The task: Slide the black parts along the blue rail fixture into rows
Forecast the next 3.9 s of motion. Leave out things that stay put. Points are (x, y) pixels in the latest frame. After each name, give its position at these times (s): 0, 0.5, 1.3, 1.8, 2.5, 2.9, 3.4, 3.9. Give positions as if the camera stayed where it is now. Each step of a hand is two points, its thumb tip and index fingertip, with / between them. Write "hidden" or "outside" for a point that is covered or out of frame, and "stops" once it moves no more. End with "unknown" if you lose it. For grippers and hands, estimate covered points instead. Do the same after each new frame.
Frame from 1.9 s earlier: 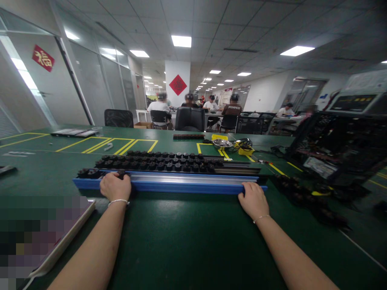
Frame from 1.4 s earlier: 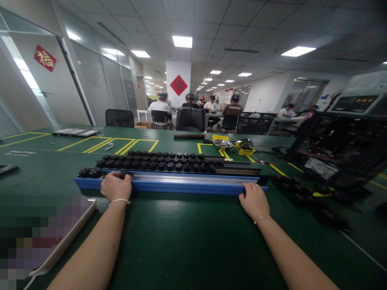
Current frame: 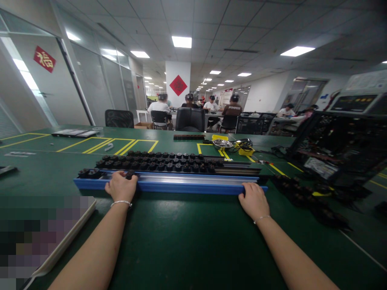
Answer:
small black plastic part: (129, 175) (130, 175) (132, 175) (134, 175) (136, 174) (137, 175) (138, 175) (140, 175)
left hand: (134, 175)/(124, 173) (135, 174)/(126, 171) (137, 175)/(127, 171) (138, 175)/(129, 170) (140, 175)/(132, 171) (141, 176)/(134, 171) (142, 175)/(135, 171) (144, 176)/(138, 171)

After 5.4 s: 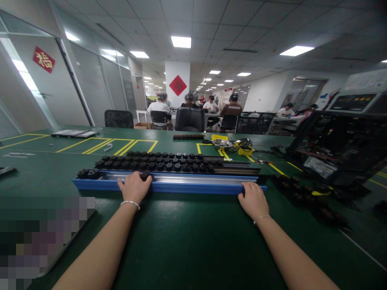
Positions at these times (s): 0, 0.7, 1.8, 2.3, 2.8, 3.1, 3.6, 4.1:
small black plastic part: (145, 176) (146, 177) (148, 177) (149, 177) (151, 177) (152, 177) (153, 177) (155, 177)
left hand: (150, 176)/(143, 177) (153, 176)/(146, 178) (154, 176)/(148, 178) (155, 176)/(149, 178) (157, 177)/(151, 178) stops

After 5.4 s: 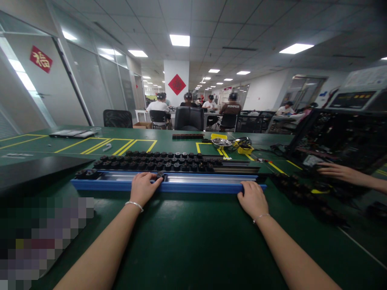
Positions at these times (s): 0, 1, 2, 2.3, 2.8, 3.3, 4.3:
small black plastic part: (160, 176) (163, 177) (164, 177) (165, 176) (166, 176) stops
left hand: (161, 178)/(156, 178) (162, 179)/(159, 179) (163, 179)/(160, 177) (163, 179)/(161, 177) (164, 180)/(162, 177) stops

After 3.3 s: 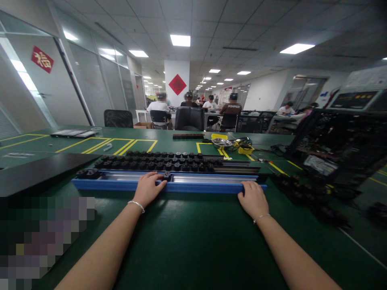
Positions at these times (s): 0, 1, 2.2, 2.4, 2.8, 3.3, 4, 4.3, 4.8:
small black plastic part: (167, 176) (170, 177) (172, 177) (173, 177) (173, 177) (174, 177) (176, 177) stops
right hand: (242, 190)/(241, 183) (243, 190)/(241, 184) (242, 191)/(241, 184) (242, 191)/(240, 184) (242, 192)/(241, 183) (242, 191)/(241, 183) (242, 191)/(241, 184) (241, 191)/(240, 182) (216, 195)/(211, 183)

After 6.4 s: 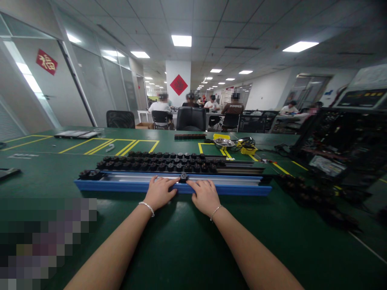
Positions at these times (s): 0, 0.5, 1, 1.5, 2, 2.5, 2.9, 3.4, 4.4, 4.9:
small black plastic part: (184, 177) (185, 178) (186, 178) (188, 177) (189, 178) (191, 178) (191, 178) (193, 178) (195, 178) (196, 178)
right hand: (194, 193)/(187, 182) (195, 193)/(188, 182) (196, 192)/(189, 182) (197, 191)/(190, 182) (198, 191)/(191, 183) (199, 191)/(193, 183) (201, 191)/(194, 183) (202, 190)/(195, 183) (203, 190)/(197, 184) (204, 190)/(198, 184)

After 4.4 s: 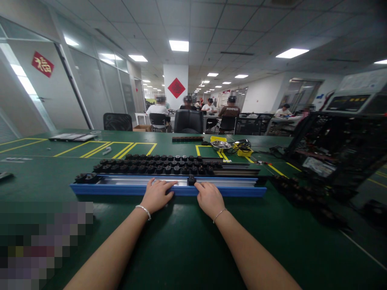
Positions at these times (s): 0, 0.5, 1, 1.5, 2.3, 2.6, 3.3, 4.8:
small black plastic part: (192, 180) (193, 180) (194, 180) (196, 181) (200, 180) (201, 180) (204, 181) (209, 181)
right hand: (200, 192)/(194, 186) (201, 192)/(195, 187) (202, 192)/(197, 187) (204, 192)/(199, 188) (203, 186)/(203, 185) (200, 182)/(203, 177) (203, 182)/(205, 178) (209, 182)/(210, 179)

